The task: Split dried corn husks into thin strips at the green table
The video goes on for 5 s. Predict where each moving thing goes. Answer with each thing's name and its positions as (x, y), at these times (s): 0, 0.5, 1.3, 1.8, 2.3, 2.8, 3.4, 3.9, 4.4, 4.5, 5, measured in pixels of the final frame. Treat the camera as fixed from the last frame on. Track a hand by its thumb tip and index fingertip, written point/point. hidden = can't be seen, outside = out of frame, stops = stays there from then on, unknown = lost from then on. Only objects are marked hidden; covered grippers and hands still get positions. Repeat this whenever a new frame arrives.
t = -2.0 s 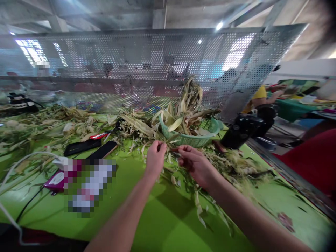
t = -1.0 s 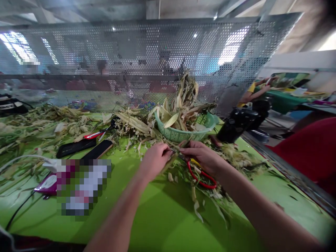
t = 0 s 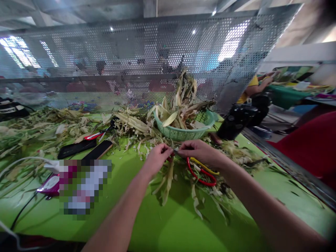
dried corn husk piece: (169, 175) (170, 174) (169, 175) (168, 174) (168, 173) (167, 173) (166, 173) (163, 171) (161, 171) (161, 170) (162, 161)
left hand: (174, 150)/(173, 153) (178, 153)/(174, 152) (175, 151)/(171, 151) (175, 150)/(170, 150) (173, 154)/(171, 150) (167, 151)/(174, 149) (169, 149)/(175, 149) (168, 148)/(172, 149) (170, 147)/(171, 147) (169, 146)/(169, 147) (167, 145)/(163, 151)
right hand: (178, 152)/(180, 156) (180, 140)/(176, 145) (177, 150)/(176, 150) (176, 153)/(175, 154) (177, 151)/(173, 150) (173, 149)/(173, 148) (173, 151)/(171, 149) (181, 149)/(180, 148) (176, 146)/(175, 147) (177, 145)/(177, 147) (180, 149)/(183, 149)

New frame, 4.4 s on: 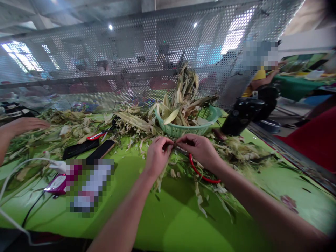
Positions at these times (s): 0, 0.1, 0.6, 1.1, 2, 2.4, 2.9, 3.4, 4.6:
dried corn husk piece: (163, 169) (163, 168) (165, 159) (165, 167) (168, 168) (166, 167) (165, 165) (166, 168) (169, 168)
left hand: (171, 145)/(173, 145) (171, 143)/(171, 144) (169, 143)/(165, 149) (168, 138)/(167, 144) (179, 148)/(175, 146) (178, 147)/(173, 146) (174, 147)/(169, 144) (172, 147)/(174, 145) (174, 145)/(175, 144)
right hand: (178, 144)/(177, 145) (179, 143)/(179, 144) (182, 146)/(185, 146) (182, 141)/(185, 143) (179, 143)/(177, 143) (178, 146)/(175, 143) (177, 146)/(177, 148) (180, 148)/(177, 149) (178, 145)/(178, 145)

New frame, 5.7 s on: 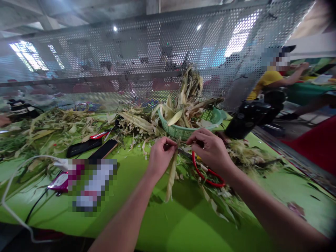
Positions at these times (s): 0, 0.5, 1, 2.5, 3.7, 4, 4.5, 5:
dried corn husk piece: (172, 172) (172, 170) (170, 164) (184, 182) (191, 192) (189, 190) (195, 197) (187, 188)
left hand: (176, 146)/(175, 146) (174, 145)/(175, 145) (167, 142)/(165, 149) (197, 163)/(190, 159) (201, 188)/(189, 176) (196, 182)/(191, 175) (201, 191)/(188, 178) (187, 172)/(178, 167)
right hand: (195, 145)/(189, 146) (179, 148)/(181, 148) (183, 145)/(186, 148) (196, 148)/(203, 159) (199, 159)/(205, 166) (201, 158)/(206, 166) (200, 158)/(201, 166) (185, 172)/(189, 171)

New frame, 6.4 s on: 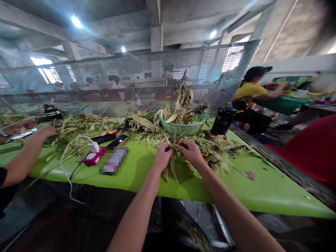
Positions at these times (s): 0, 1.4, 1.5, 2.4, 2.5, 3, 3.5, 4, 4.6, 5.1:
dried corn husk piece: (172, 162) (169, 166) (169, 166) (166, 167) (166, 167) (167, 165) (176, 163) (175, 165) (177, 164) (179, 165)
scissors with red and yellow handles: (200, 154) hidden hidden (187, 151) (187, 150) (206, 147) (199, 151) (194, 158) (191, 156) (188, 155)
left hand: (176, 150)/(173, 152) (175, 149)/(176, 148) (174, 149)/(175, 150) (168, 148)/(169, 147) (168, 147)/(168, 147) (168, 147)/(169, 146) (169, 145)/(169, 146) (169, 145)/(168, 145) (172, 146)/(170, 146) (173, 147)/(171, 147)
right hand: (175, 146)/(177, 148) (176, 146)/(178, 145) (176, 146)/(178, 146) (197, 156)/(193, 149) (197, 156)/(193, 148) (205, 151)/(203, 148) (203, 159)/(197, 148) (202, 164)/(196, 153) (198, 161)/(193, 151) (195, 161)/(191, 151)

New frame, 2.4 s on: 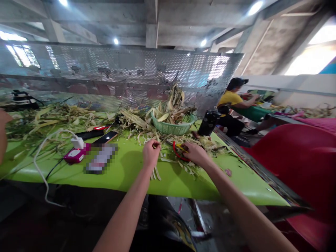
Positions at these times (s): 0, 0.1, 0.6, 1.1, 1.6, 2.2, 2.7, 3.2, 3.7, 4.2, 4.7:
dried corn husk piece: (156, 165) (156, 165) (157, 163) (166, 161) (165, 162) (167, 162) (169, 163) (164, 162) (161, 161) (162, 162) (170, 153)
scissors with red and yellow handles: (177, 149) (177, 148) (196, 146) (190, 149) (184, 156) (181, 154) (179, 153) (178, 152) (192, 148) (199, 155) (199, 155)
right hand: (185, 154)/(182, 148) (185, 154)/(182, 146) (193, 150)/(191, 147) (192, 157)/(186, 146) (190, 162)/(185, 152) (187, 159)/(183, 149) (183, 159)/(181, 150) (182, 157)/(180, 149) (195, 152)/(194, 144) (165, 151)/(168, 155) (178, 143)/(178, 143)

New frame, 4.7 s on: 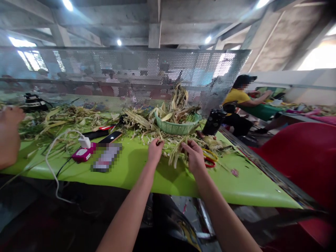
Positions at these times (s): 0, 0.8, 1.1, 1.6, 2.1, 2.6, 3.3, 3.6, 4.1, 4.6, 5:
dried corn husk piece: (175, 153) (172, 148) (169, 147) (178, 139) (180, 141) (175, 138) (165, 142) (171, 152) (171, 163) (178, 163) (178, 168)
left hand: (165, 142)/(164, 143) (170, 146)/(174, 150) (159, 145)/(159, 148) (173, 151)/(171, 154) (172, 151)/(169, 156) (169, 150)/(166, 153) (162, 147)/(160, 149) (169, 151)/(167, 156) (169, 150)/(166, 152) (168, 150)/(167, 152) (175, 155)/(174, 158)
right hand: (182, 143)/(182, 143) (173, 148)/(170, 148) (182, 144)/(185, 134) (177, 146)/(175, 146) (181, 143)/(178, 147) (179, 147)/(178, 148) (169, 162)/(167, 155) (175, 147)/(174, 147) (174, 147)/(172, 153) (170, 151)/(172, 156) (175, 148)/(174, 149)

